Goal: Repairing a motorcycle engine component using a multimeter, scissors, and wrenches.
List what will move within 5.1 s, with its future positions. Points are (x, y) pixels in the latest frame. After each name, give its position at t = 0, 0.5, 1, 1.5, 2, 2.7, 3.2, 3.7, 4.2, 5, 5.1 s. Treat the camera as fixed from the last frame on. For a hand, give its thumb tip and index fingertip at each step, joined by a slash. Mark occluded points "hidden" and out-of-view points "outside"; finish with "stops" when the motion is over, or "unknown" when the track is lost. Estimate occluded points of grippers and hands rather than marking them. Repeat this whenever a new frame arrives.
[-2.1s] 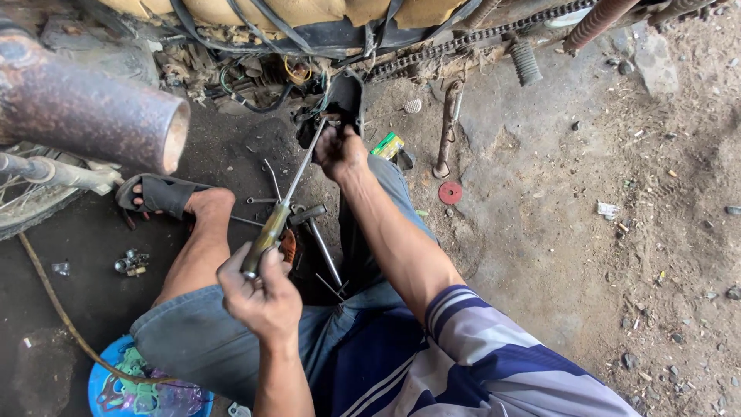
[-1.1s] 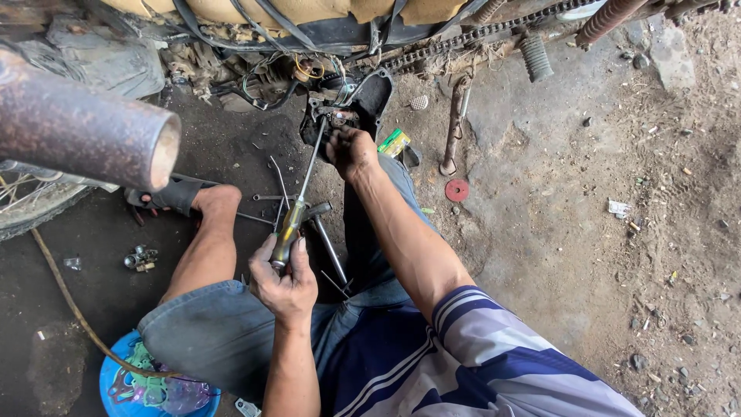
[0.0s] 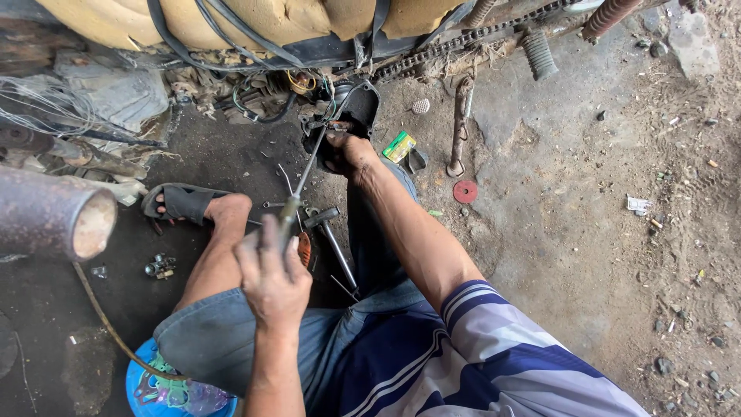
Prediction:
long screwdriver with yellow-green handle: (295, 199) (293, 200) (290, 198) (294, 199) (294, 195) (289, 254) hidden hidden hidden (357, 214) (357, 214)
dark metal engine side cover: (342, 125) (338, 123) (339, 120) (337, 119) (340, 116) (335, 125) (356, 120) (351, 126) (340, 127) (353, 107) (350, 106)
left hand: (293, 235)/(271, 219) (267, 224)/(263, 220) (291, 237)/(266, 218) (270, 223)/(264, 213) (295, 236)/(273, 217) (272, 285)/(281, 272) (327, 173)/(325, 171) (325, 155)/(334, 161) (324, 165)/(321, 165) (330, 117)/(328, 113) (328, 116)/(327, 112)
right hand: (325, 136)/(328, 139) (325, 133)/(329, 140) (330, 125)/(337, 139) (331, 120)/(338, 133) (327, 115)/(337, 132) (333, 125)/(336, 137) (343, 134)/(348, 139) (362, 84)/(364, 107) (362, 135)/(360, 127) (365, 113)/(373, 118) (366, 114)/(375, 119)

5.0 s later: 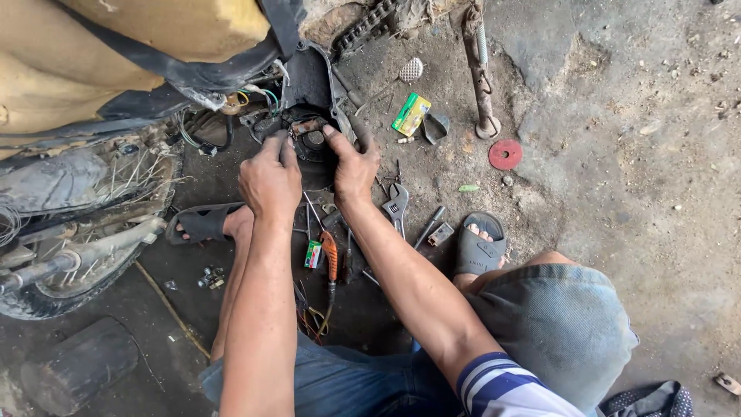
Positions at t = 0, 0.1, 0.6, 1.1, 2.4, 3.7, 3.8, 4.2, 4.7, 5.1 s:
dark metal engine side cover: (311, 118) (309, 117) (312, 116) (302, 156) (293, 188) (314, 250) (308, 252) (288, 258) (286, 263) (276, 261)
small copper ignition coil: (307, 126) (305, 124) (309, 124) (295, 145) (289, 183) (307, 249) (302, 249) (288, 274) (284, 273) (280, 273)
left hand: (286, 143)/(286, 134) (285, 141)/(285, 133) (287, 139)/(284, 135) (313, 247)/(315, 243) (272, 214)/(273, 211) (280, 278)/(292, 254) (280, 273)/(287, 249) (272, 267)/(270, 258) (261, 287)/(259, 275) (270, 286)/(263, 272)
right hand: (323, 127)/(348, 116) (325, 128)/(351, 116) (324, 130)/(353, 115) (327, 140)/(331, 132) (378, 230)/(370, 230) (329, 273)/(332, 245) (320, 284)/(321, 243) (304, 302)/(301, 251) (301, 299)/(298, 247) (291, 300)/(298, 238)

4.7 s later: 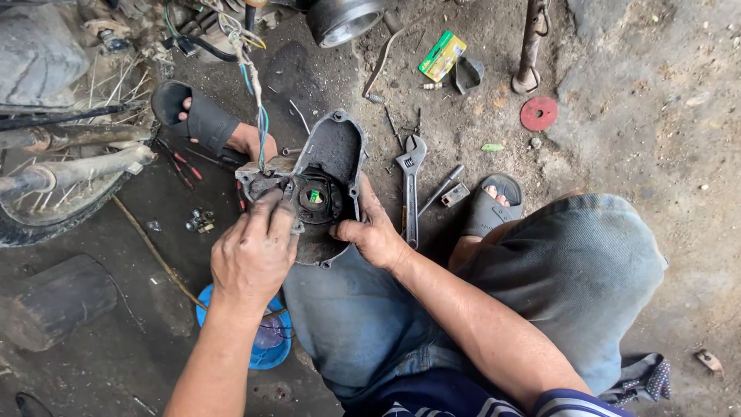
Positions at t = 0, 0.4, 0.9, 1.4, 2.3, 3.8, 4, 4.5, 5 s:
dark metal engine side cover: (315, 191) (303, 189) (299, 183) (302, 184) (313, 173) stops
small copper ignition coil: (311, 203) (306, 204) (300, 198) (303, 203) (319, 180) (325, 181) stops
bundle of blue and green wires: (261, 110) (261, 110) (261, 110) (261, 110) (261, 110) (222, 103) (240, 91) (294, 87) (283, 86)
left hand: (286, 217)/(285, 202) (294, 217)/(287, 201) (298, 213)/(288, 200) (302, 213)/(293, 200) (311, 196)/(304, 193) (253, 133)/(245, 130) (268, 128)/(257, 126) (297, 128)/(289, 114) (278, 152)/(269, 149)
right hand: (331, 233)/(328, 174) (321, 232)/(328, 163) (339, 230)/(330, 170) (338, 226)/(333, 166) (338, 210)/(332, 155) (353, 207)/(337, 158) (340, 206)/(330, 151) (337, 207)/(334, 162) (339, 207)/(332, 167)

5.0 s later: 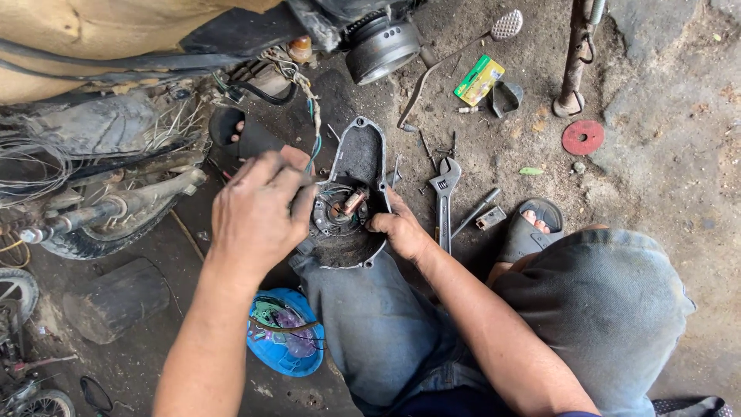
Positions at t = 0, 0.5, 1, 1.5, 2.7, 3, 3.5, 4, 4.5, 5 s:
dark metal engine side cover: (344, 200) (340, 202) (339, 197) (340, 199) (330, 206) (332, 203) (338, 191) (343, 186) (350, 178) (437, 186)
small copper ignition coil: (353, 202) (349, 206) (347, 202) (348, 201) (338, 208) (339, 206) (345, 193) hidden hidden hidden
bundle of blue and green wires: (315, 127) (311, 141) (299, 137) (310, 145) (302, 143) stops
left hand: (308, 185)/(300, 182) (311, 180)/(291, 180) (289, 182)/(279, 186) (295, 181)/(283, 181) (306, 197)/(289, 187) (310, 195)/(290, 186) (299, 215)/(292, 197) (308, 210)/(300, 186) (326, 211)/(321, 193) (375, 279)/(361, 258)
right hand: (363, 231)/(359, 192) (362, 233)/(352, 187) (360, 232)/(354, 184) (364, 230)/(360, 195) (348, 241)/(348, 184) (342, 240)/(352, 180) (359, 210)/(366, 180) (361, 199)/(350, 182) (365, 182)/(370, 173) (437, 203)/(440, 190)

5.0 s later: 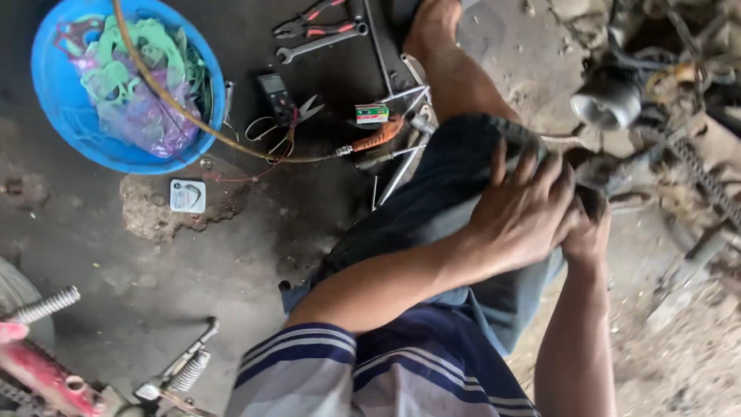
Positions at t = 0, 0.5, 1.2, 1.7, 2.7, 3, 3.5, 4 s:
dark metal engine side cover: (591, 185) (549, 251) (560, 248) (569, 248) (592, 208) (604, 216) (591, 209) (590, 206)
yellow-handled scissors: (292, 118) (292, 118) (292, 118) (296, 137) hidden hidden hidden hidden
left hand: (570, 210)/(563, 175) (324, 198)/(318, 189) (340, 205)/(331, 197) (292, 151)/(280, 133) (458, 326)/(433, 316) (532, 283)/(486, 271) (545, 270)/(502, 266) (546, 270)/(500, 264)
right hand: (574, 193)/(572, 184) (540, 252)/(552, 241) (542, 251)/(549, 250) (570, 253)/(572, 245) (579, 238)/(600, 220) (575, 231)/(597, 222) (569, 227)/(588, 214) (568, 223)/(591, 212)

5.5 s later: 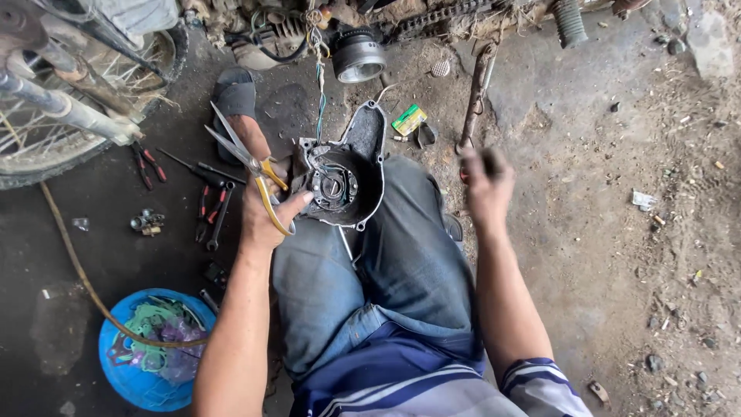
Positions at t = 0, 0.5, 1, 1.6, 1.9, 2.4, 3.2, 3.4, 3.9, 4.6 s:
dark metal engine side cover: (344, 174) (362, 187) (381, 163) (368, 162) (365, 156) (372, 153) (370, 156) (373, 161) (373, 155) (375, 155)
yellow-handled scissors: (257, 169) hidden hidden (368, 100) (356, 93) (327, 101) (354, 112) (290, 169) (329, 235) (326, 218)
bundle of blue and green wires: (322, 102) hidden hidden hidden (343, 99) (324, 89) (338, 102) stops
left hand: (316, 190)/(286, 167) (332, 161)/(327, 105) unknown
right hand: (462, 154)/(463, 155) (320, 194)/(321, 201) (371, 185)/(374, 180) (349, 182)/(358, 175) (363, 180)/(361, 171) (369, 183)/(364, 166) (367, 188)/(366, 172) (374, 193)/(371, 175) (364, 191)/(367, 180) (364, 188)/(370, 183)

